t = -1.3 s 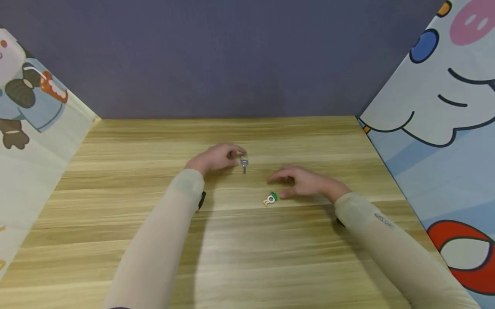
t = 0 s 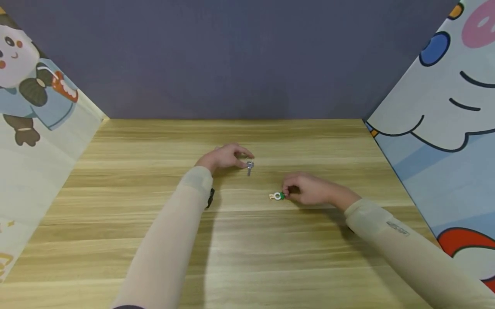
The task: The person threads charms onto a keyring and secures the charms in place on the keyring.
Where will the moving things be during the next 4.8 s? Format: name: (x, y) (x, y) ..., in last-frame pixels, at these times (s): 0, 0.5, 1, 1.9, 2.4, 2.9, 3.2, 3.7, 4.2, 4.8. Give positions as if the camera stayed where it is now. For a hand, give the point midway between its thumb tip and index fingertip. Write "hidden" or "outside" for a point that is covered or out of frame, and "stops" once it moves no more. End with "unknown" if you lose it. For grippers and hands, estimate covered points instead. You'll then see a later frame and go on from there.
small silver key with ring: (250, 166) (250, 166) (250, 166) (246, 166) (247, 152) (261, 158) (264, 159) (270, 167) (270, 173) (269, 178)
green and white bunny charm keychain: (277, 196) (277, 196) (277, 195) (284, 178) (289, 168) (285, 169) (285, 167) (286, 174) (285, 175) (285, 183)
left hand: (253, 162) (252, 162) (252, 160) (250, 158) (250, 148) (262, 155) (265, 159) (269, 169) (270, 174) (269, 178)
right hand: (289, 198) (287, 197) (284, 188) (281, 176) (282, 157) (277, 157) (278, 157) (278, 160) (277, 172) (276, 177)

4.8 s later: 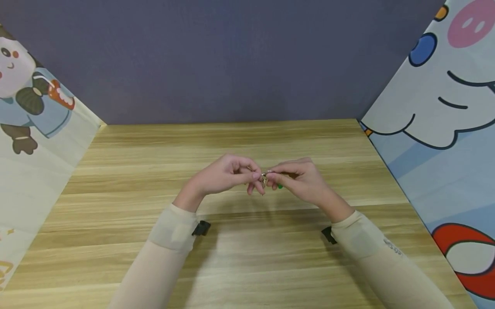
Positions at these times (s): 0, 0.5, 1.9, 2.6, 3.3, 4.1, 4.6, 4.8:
small silver key with ring: (263, 179) (262, 181) (256, 170) stops
green and white bunny charm keychain: (279, 184) (280, 184) (274, 179) (270, 178) (267, 172) hidden hidden hidden
left hand: (263, 180) (260, 177) (263, 162) (256, 165) (256, 168) (251, 164) stops
right hand: (270, 179) (271, 178) (265, 168) (261, 166) (261, 166) (257, 168) (261, 167) (263, 166)

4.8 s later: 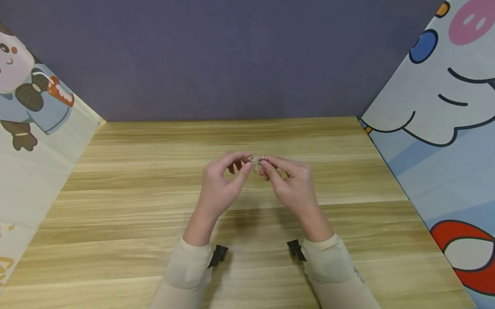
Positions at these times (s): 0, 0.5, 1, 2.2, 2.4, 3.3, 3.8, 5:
left hand: (254, 161) (254, 161) (251, 165) (255, 163) (253, 165) (245, 164) (243, 165) (251, 164)
right hand: (262, 163) (263, 163) (262, 163) (261, 165) (258, 166) (252, 163) (252, 164) (256, 163)

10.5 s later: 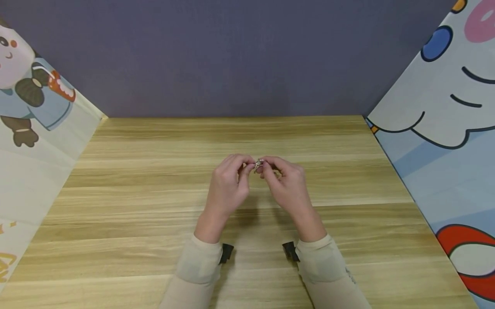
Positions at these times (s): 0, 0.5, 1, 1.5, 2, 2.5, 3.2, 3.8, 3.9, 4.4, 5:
small silver key with ring: (257, 166) (256, 166) (256, 163) (255, 164) (254, 164) (256, 164) (257, 163) (256, 162) (256, 162) (254, 165) (249, 181)
left hand: (255, 164) (254, 165) (254, 163) (250, 164) (248, 167) (250, 167) (255, 164) (255, 164) (254, 165) (255, 165) (257, 185)
right hand: (263, 163) (263, 163) (262, 164) (262, 163) (262, 163) (264, 162) (265, 162) (264, 162) (264, 162) (263, 167) (262, 187)

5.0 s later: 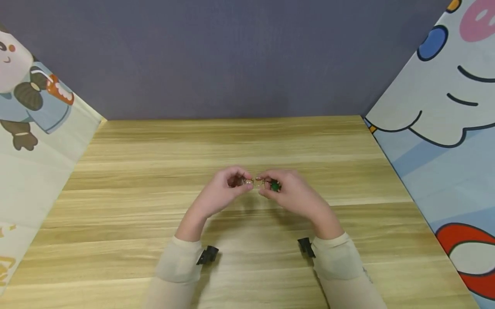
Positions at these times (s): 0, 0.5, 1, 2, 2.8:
small silver key with ring: (247, 182) (234, 184) (235, 181) (229, 177) (231, 183)
green and white bunny charm keychain: (275, 186) (275, 180) (275, 177) (265, 177) (259, 181)
left hand: (254, 185) (246, 188) (242, 185) (233, 182) (234, 187)
right hand: (260, 187) (268, 184) (272, 179) (264, 180) (258, 185)

